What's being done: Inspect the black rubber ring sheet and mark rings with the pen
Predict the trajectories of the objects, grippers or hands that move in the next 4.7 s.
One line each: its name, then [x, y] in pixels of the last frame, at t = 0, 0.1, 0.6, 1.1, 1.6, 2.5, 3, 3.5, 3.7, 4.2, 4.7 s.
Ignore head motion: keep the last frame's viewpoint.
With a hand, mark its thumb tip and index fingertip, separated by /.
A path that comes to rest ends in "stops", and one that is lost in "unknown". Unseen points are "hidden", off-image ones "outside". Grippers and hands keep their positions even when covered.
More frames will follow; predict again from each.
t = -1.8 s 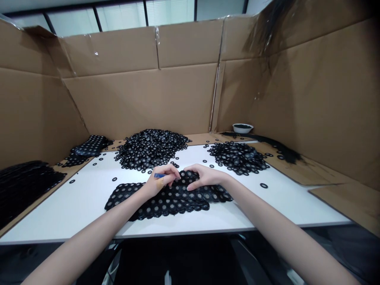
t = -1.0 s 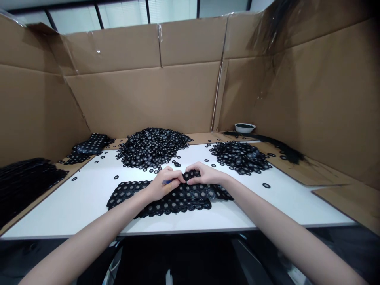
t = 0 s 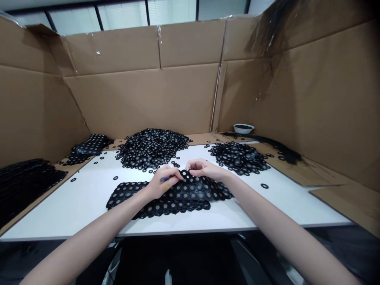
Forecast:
blue pen: [166, 180] [165, 179] [165, 179] [161, 174] [164, 177] [166, 176] [165, 177] [165, 176] [165, 176] [163, 175] [158, 176]
left hand: [179, 177]/[181, 181] [178, 176]/[181, 180] [178, 176]/[181, 180] [175, 174]/[178, 178] [177, 173]/[180, 177] [176, 172]/[180, 175] [177, 172]/[181, 175] [175, 170]/[180, 173] [175, 170]/[180, 172] [176, 170]/[180, 174] [172, 174]/[175, 178]
right hand: [189, 174]/[189, 174] [190, 176]/[190, 174] [190, 183]/[192, 179] [184, 175]/[186, 174] [184, 175]/[186, 174] [191, 188]/[181, 170] [191, 189]/[180, 169] [192, 195]/[177, 164] [193, 194]/[178, 164] [186, 187]/[184, 180] [187, 187]/[186, 181]

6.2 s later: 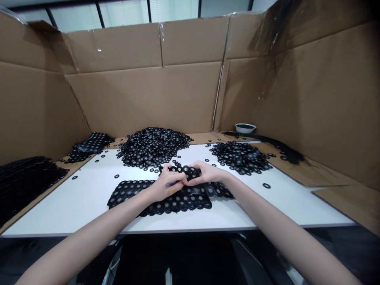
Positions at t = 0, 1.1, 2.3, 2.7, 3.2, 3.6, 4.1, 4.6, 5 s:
right hand: [189, 186]/[190, 180] [190, 190]/[181, 166] [193, 178]/[187, 171] [194, 163]/[191, 166] [195, 166]/[189, 163] [195, 165]/[188, 159] [196, 165]/[191, 159] [197, 165]/[193, 159] [198, 165]/[195, 160]

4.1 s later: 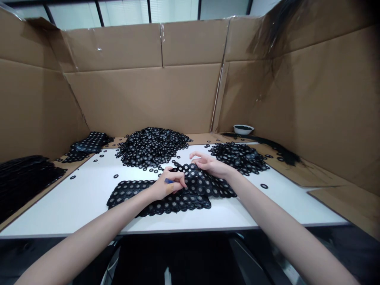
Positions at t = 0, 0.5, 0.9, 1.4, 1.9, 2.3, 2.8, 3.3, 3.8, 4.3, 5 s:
blue pen: [170, 181] [171, 181] [171, 182] [169, 181] [169, 181] [166, 176] [159, 167] [155, 165] [158, 167] [169, 173] [170, 175]
black rubber ring sheet: [202, 181] [202, 182] [202, 183] [201, 181] [200, 180] [201, 179] [200, 179] [198, 179] [196, 185] [195, 187] [195, 188]
left hand: [181, 184]/[184, 190] [181, 184]/[183, 190] [182, 185]/[184, 190] [182, 184]/[184, 189] [182, 182]/[183, 187] [181, 179]/[182, 183] [173, 171]/[174, 172] [170, 168]/[170, 168] [173, 172]/[174, 172] [180, 172]/[182, 172] [181, 174]/[178, 177]
right hand: [196, 165]/[191, 160] [197, 165]/[193, 159] [198, 166]/[195, 160] [196, 164]/[189, 163] [191, 164]/[192, 169] [192, 163]/[193, 169] [194, 165]/[191, 168] [194, 166]/[194, 169] [195, 173]/[193, 175] [197, 175]/[189, 176] [187, 176]/[187, 175]

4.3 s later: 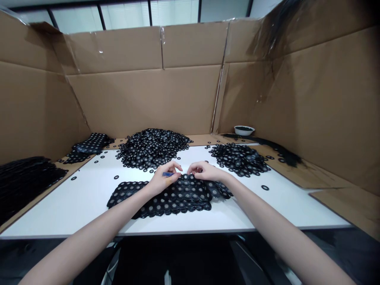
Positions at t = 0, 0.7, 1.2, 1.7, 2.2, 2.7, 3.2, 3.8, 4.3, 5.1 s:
blue pen: [169, 174] [170, 176] [170, 176] [173, 178] [173, 179] [172, 177] [170, 177] [170, 179] [170, 179] [172, 182]
left hand: [180, 174]/[182, 174] [181, 175]/[178, 178] [181, 175]/[178, 179] [180, 178]/[179, 181] [181, 178]/[180, 181] [181, 175]/[180, 180] [182, 176]/[179, 181] [181, 179]/[178, 183] [181, 180]/[178, 185] [182, 181]/[180, 187]
right hand: [197, 176]/[189, 177] [187, 177]/[187, 176] [188, 178]/[187, 177] [186, 178]/[187, 178] [186, 179]/[187, 178] [186, 183]/[188, 179] stops

